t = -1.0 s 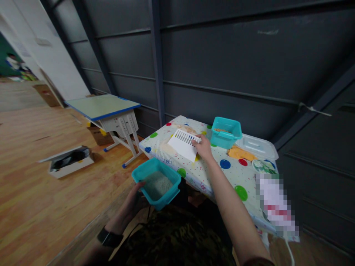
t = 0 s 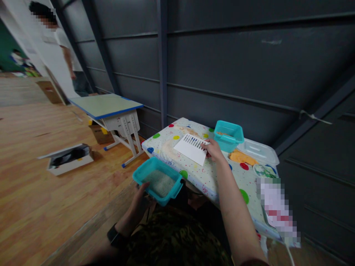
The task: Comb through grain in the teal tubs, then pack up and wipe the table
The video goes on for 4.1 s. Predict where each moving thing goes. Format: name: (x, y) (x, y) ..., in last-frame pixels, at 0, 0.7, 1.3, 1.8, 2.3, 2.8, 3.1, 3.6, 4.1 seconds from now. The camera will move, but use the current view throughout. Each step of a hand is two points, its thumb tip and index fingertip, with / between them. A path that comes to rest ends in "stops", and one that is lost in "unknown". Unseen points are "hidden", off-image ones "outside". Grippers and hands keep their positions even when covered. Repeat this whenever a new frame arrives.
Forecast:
white slotted comb scraper: (191, 148) (190, 150) (192, 149) (196, 151) (186, 158) (187, 159) (190, 156) (187, 160) (185, 158)
right hand: (199, 145)/(203, 144) (198, 148)/(202, 146) (200, 147)/(199, 142) (203, 150)/(204, 146) (194, 157)/(196, 151) (196, 160)/(197, 153) (197, 157)/(199, 150) (196, 161)/(198, 152) (192, 157)/(195, 152)

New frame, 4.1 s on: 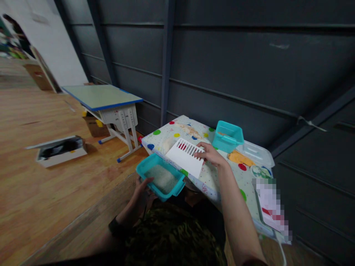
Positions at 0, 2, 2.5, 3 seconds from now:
white slotted comb scraper: (186, 156) (173, 149) (186, 140) (187, 141)
right hand: (194, 155)/(197, 151) (180, 147)/(181, 144) (192, 138)/(192, 138) (194, 138)/(193, 137)

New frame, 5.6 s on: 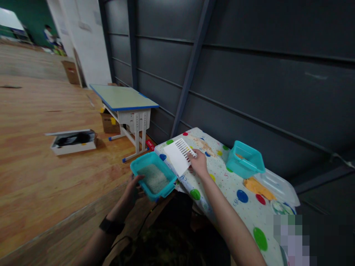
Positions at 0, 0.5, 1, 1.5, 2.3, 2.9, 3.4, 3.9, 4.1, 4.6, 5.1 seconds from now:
teal tub of white rice: hidden (154, 176) (155, 176) (158, 180) (160, 183) stops
white slotted comb scraper: (180, 156) (182, 152) (178, 155) (183, 154) (180, 155) (191, 153) (182, 154) (184, 155) (181, 156) stops
right hand: (188, 153)/(187, 153) (190, 150)/(189, 149) (187, 152)/(185, 151) (191, 152)/(189, 149) (188, 151)/(186, 150) (200, 150)/(198, 147) (192, 149)/(190, 148) (193, 151)/(190, 149) (191, 152)/(188, 150) stops

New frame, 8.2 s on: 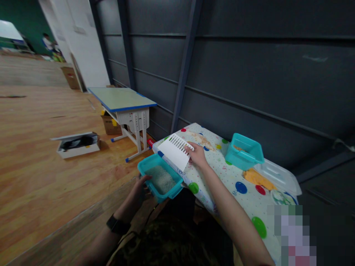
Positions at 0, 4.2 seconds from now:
teal tub of white rice: (160, 177) (167, 188)
white slotted comb scraper: (175, 151) (182, 156)
left hand: (151, 177)/(148, 173) (159, 185)/(152, 180)
right hand: (182, 147)/(182, 147) (196, 160)/(187, 158)

